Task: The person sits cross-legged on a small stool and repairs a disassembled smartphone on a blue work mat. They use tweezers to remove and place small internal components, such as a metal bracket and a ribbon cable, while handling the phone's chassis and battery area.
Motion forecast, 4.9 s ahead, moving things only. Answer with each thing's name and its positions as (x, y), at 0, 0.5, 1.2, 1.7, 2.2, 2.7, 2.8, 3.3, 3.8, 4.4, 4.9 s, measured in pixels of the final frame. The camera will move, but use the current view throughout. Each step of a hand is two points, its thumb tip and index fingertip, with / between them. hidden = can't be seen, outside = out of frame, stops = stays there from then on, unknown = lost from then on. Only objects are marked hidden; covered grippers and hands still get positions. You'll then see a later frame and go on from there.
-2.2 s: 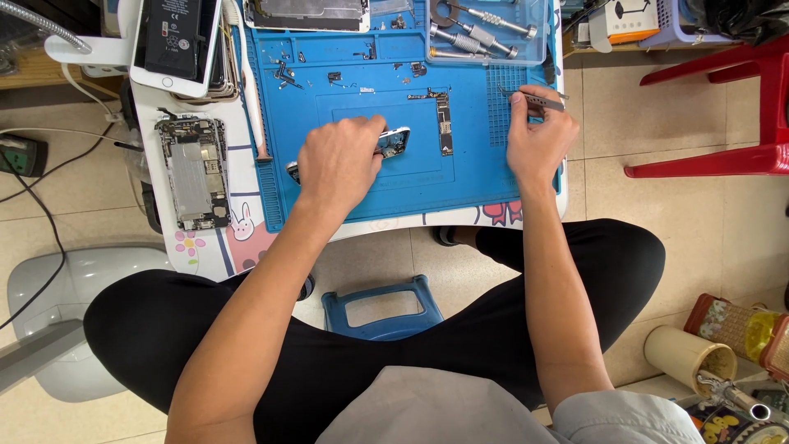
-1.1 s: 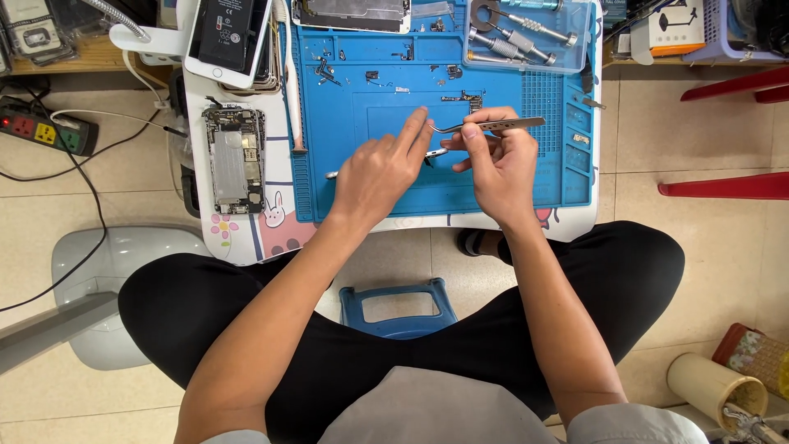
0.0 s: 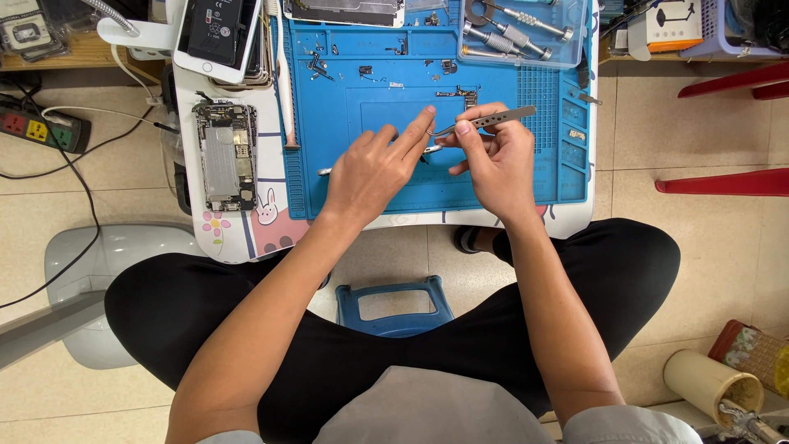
curved metal tweezers: (487, 121) (497, 131) (471, 154) (475, 158) (466, 168) (462, 167) (463, 167) (465, 163) (457, 156) stops
left hand: (406, 137)/(424, 127) (402, 140)/(409, 141) (391, 152)/(408, 131) (392, 154)/(411, 127) (395, 156)/(411, 128) (393, 153)/(411, 126) (393, 153)/(410, 126) (392, 151)/(409, 126) (393, 148)/(411, 121) (389, 139)/(402, 132) (390, 142)/(399, 137)
right hand: (460, 124)/(455, 122) (474, 132)/(471, 131) (458, 152)/(457, 151) (461, 158)/(458, 155) (458, 165)/(450, 166) (455, 165)/(448, 166) (456, 164)/(448, 166) (459, 160)/(449, 161) (442, 158)/(437, 155) stops

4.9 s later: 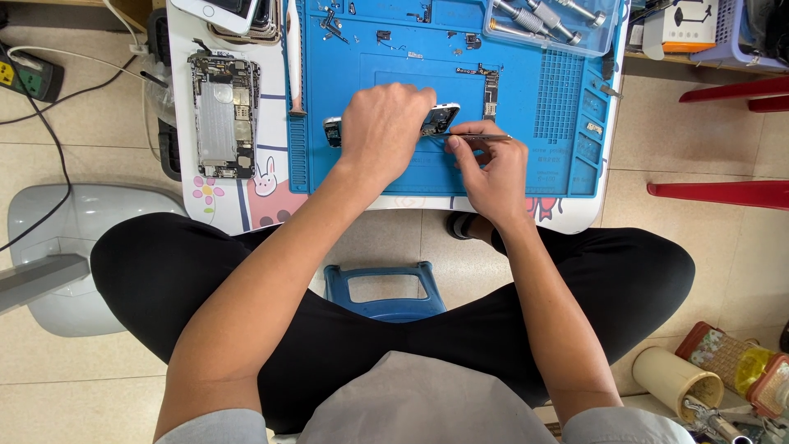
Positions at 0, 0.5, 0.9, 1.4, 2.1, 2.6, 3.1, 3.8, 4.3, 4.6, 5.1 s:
curved metal tweezers: (472, 136) (469, 137) (468, 137) (469, 144) (458, 151) (457, 151) (469, 140) (467, 137) (466, 137) (469, 136) (509, 162)
right hand: (455, 138)/(450, 133) (453, 137)/(448, 133) (453, 137)/(449, 135) (453, 145)/(448, 141) (446, 152)/(440, 150) (444, 153)/(438, 150) (453, 140)/(448, 140) (453, 138)/(450, 135) (453, 137)/(450, 134) (455, 137)/(452, 134) (494, 167)/(499, 169)

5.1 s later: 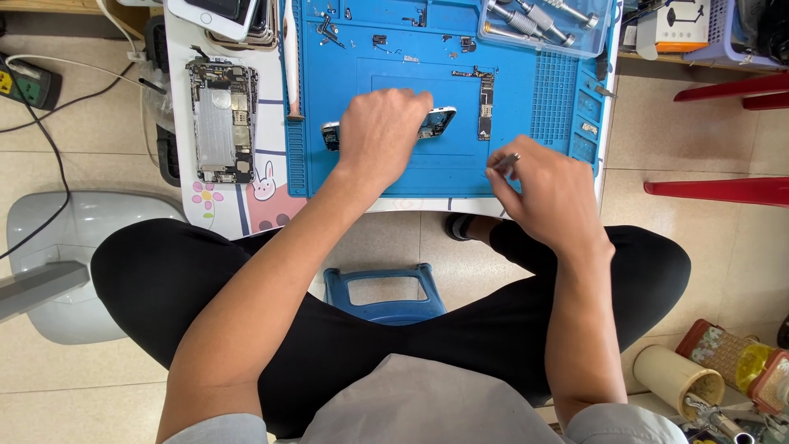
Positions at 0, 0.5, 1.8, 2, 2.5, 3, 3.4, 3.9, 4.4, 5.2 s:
curved metal tweezers: (505, 164) (452, 183) (531, 82) stops
silver precision screwdriver: (541, 20) (541, 20) (541, 20) (541, 20) (541, 20) (549, 6) (569, 68) (459, 134) (454, 122) (440, 119)
left hand: (399, 121)/(417, 111) (399, 132)/(413, 118) (405, 121)/(405, 127) (403, 123)/(404, 128) (405, 124)/(403, 129) (404, 123)/(405, 125) (394, 118)/(407, 126) (400, 130)/(416, 109) (399, 127)/(410, 113) (410, 124)/(412, 113)
right hand: (491, 169)/(495, 171) (466, 190)/(467, 185) (555, 59)/(560, 52) (579, 56)/(577, 46) (585, 38)/(581, 35) (564, 19)/(573, 15) (571, 54)/(575, 53) (457, 132)/(469, 119) (446, 133)/(471, 107) (433, 132)/(453, 112)

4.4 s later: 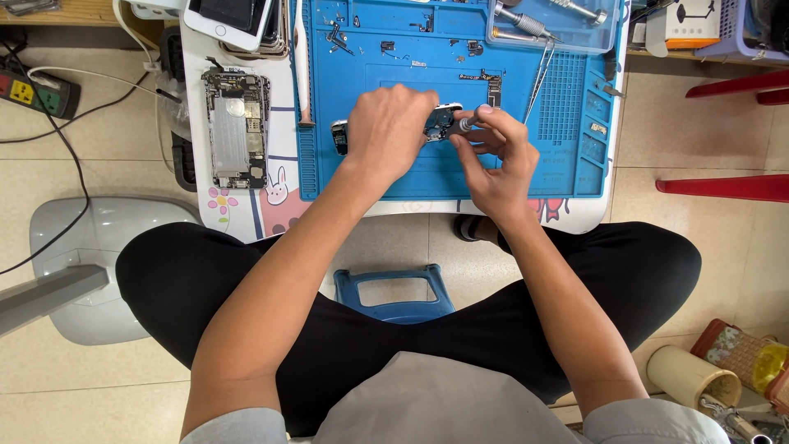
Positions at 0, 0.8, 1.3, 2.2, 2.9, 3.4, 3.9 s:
silver precision screwdriver: (462, 125) (448, 122) (447, 123) (446, 115) stops
right hand: (455, 136)/(479, 110) (442, 135)/(461, 115) (441, 134)/(459, 114) (448, 114)/(447, 113) (446, 110)/(451, 112) (435, 110)/(448, 120) (446, 102)/(460, 111)

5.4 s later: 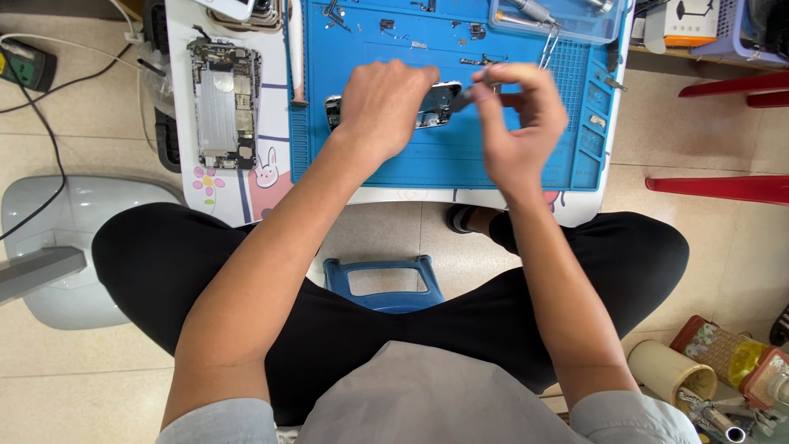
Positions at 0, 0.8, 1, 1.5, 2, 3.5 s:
white phone display assembly: (393, 109) (392, 105) (392, 105) (391, 104) (390, 104) (413, 149)
silver precision screwdriver: (470, 94) (442, 144) (441, 147) (510, 112) (496, 108) (486, 124)
left hand: (389, 102)/(416, 96) (407, 108)/(424, 83) (415, 116)/(424, 83) (404, 106)/(421, 86) (409, 118)/(430, 86) (437, 114)/(432, 120)
right hand: (481, 81)/(489, 77) (439, 136)/(424, 126) (437, 141)/(423, 125) (490, 102)/(474, 104) (476, 101)/(477, 116) (453, 124)/(455, 131)

